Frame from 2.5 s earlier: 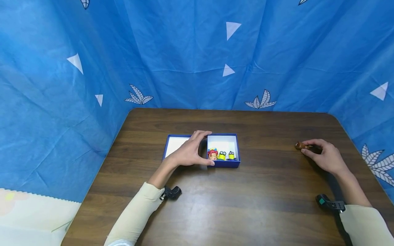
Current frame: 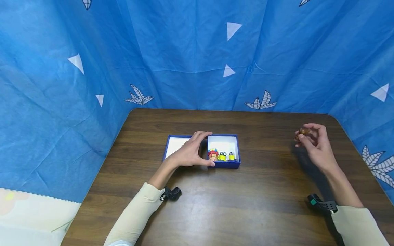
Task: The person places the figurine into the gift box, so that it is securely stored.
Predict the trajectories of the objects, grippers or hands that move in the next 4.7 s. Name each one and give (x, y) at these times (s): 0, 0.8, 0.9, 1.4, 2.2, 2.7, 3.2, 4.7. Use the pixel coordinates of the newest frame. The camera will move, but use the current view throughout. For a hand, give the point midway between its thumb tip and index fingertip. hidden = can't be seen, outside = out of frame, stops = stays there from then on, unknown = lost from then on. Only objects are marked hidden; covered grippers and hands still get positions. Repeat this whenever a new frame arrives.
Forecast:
small brown figurine: (303, 132) (297, 136) (297, 136) (295, 135) (294, 136) (290, 134) (282, 134) (240, 135)
right hand: (305, 132) (297, 137) (298, 137) (296, 135) (295, 137) (294, 136) (285, 137) (241, 137)

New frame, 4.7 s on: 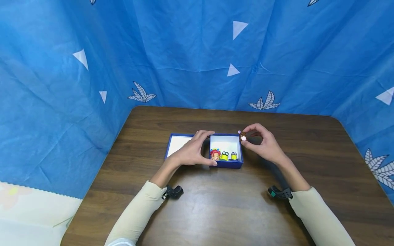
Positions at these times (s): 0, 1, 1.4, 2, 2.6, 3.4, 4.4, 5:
small brown figurine: (243, 135) (226, 142) (226, 143) (224, 145) stops
left hand: (216, 148) (216, 148) (216, 148) (216, 148) (215, 148) (195, 145) (173, 149) (171, 145)
right hand: (244, 137) (227, 144) (226, 145) (226, 147) (226, 142) (202, 140) (193, 151) (192, 146)

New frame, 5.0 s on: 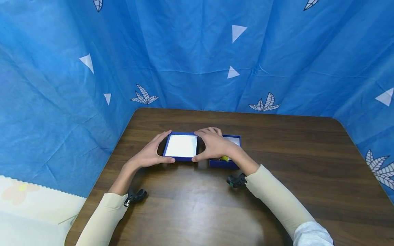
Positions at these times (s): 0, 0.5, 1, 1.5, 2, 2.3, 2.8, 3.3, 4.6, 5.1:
blue gift box lid with white interior: (181, 146) (180, 142) (184, 141) (202, 143) (218, 143) (226, 143) (227, 142) (230, 141) (232, 139) (227, 143)
left hand: (172, 145) (170, 142) (173, 142) (186, 146) (202, 145) (209, 144) (210, 141) (213, 141) (214, 141) (214, 144)
right hand: (192, 146) (193, 141) (197, 139) (217, 142) (234, 143) (242, 143) (242, 147) (245, 142) (249, 143) (240, 146)

